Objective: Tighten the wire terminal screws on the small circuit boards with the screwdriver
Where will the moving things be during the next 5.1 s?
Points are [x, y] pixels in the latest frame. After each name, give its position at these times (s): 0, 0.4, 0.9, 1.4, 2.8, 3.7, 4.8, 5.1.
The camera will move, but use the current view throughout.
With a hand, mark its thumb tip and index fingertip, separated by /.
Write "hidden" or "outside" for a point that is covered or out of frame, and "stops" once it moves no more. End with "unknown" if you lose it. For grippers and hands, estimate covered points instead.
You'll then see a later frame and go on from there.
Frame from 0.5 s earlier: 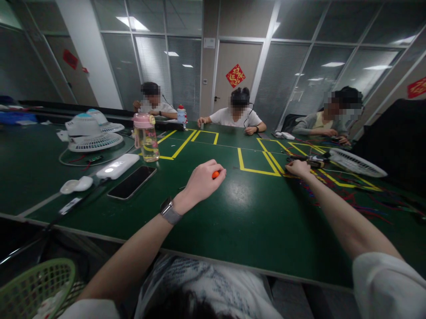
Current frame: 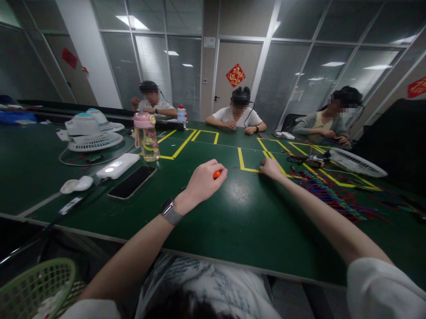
orange and black screwdriver: [217, 175] [217, 168] [226, 179] [230, 183] [241, 186] [238, 188] stops
small circuit board with colored wires: [262, 165] [229, 205] [230, 212] stops
left hand: [227, 171]/[227, 174] [222, 159]/[223, 151] [230, 166]/[230, 158] [235, 171]/[236, 165] [257, 169]/[258, 171] [250, 171]/[253, 168] [243, 164]/[255, 165] [249, 172]/[250, 168]
right hand: [262, 168]/[261, 167] [236, 210]/[232, 208] [236, 218]/[232, 215] stops

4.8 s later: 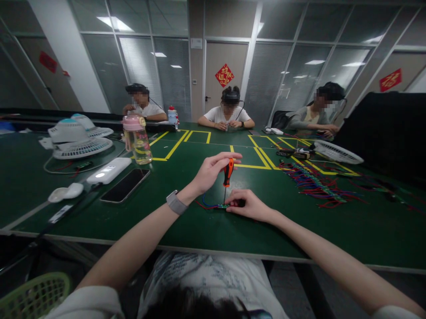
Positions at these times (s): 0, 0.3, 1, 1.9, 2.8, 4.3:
small circuit board with colored wires: [222, 206] [223, 206] [222, 207] [223, 200] stops
left hand: [230, 158]/[241, 159] [236, 166]/[237, 162] [239, 169]/[240, 164] [231, 159]/[240, 158] [228, 157]/[231, 152] [228, 159]/[228, 150]
right hand: [226, 210]/[224, 207] [226, 210]/[225, 207] [226, 210]/[224, 207] [226, 203]/[224, 201] [226, 203]/[225, 199] [227, 200]/[225, 197]

